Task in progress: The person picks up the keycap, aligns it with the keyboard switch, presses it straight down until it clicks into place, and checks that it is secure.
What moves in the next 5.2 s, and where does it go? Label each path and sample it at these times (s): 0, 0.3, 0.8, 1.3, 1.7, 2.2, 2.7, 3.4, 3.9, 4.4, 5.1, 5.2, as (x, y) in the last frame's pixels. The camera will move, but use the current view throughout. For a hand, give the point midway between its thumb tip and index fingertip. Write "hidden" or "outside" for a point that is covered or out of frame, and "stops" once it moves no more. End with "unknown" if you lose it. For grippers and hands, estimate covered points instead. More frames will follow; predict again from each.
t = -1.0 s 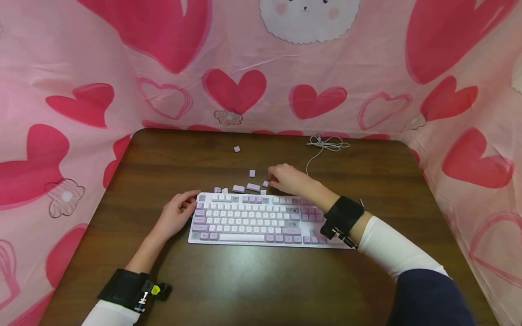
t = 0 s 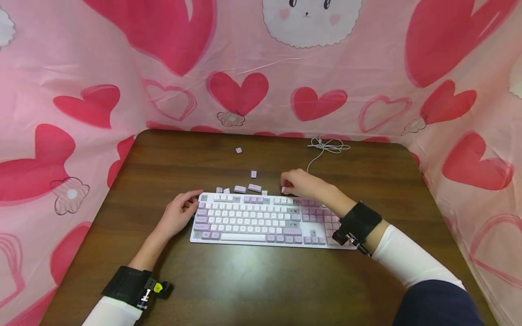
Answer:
small purple keycap: (283, 189) (294, 199) (311, 223) (312, 229) stops
small white keycap: (264, 192) (264, 192) (264, 192) (264, 192) (264, 192) (264, 192) (264, 192) (264, 192) (264, 192) (270, 190) (278, 188) (281, 190)
right hand: (283, 191) (294, 202) (313, 225) (315, 233) (315, 233) (314, 234) (315, 234) (304, 214) (271, 194) (260, 192) (276, 191) (280, 193)

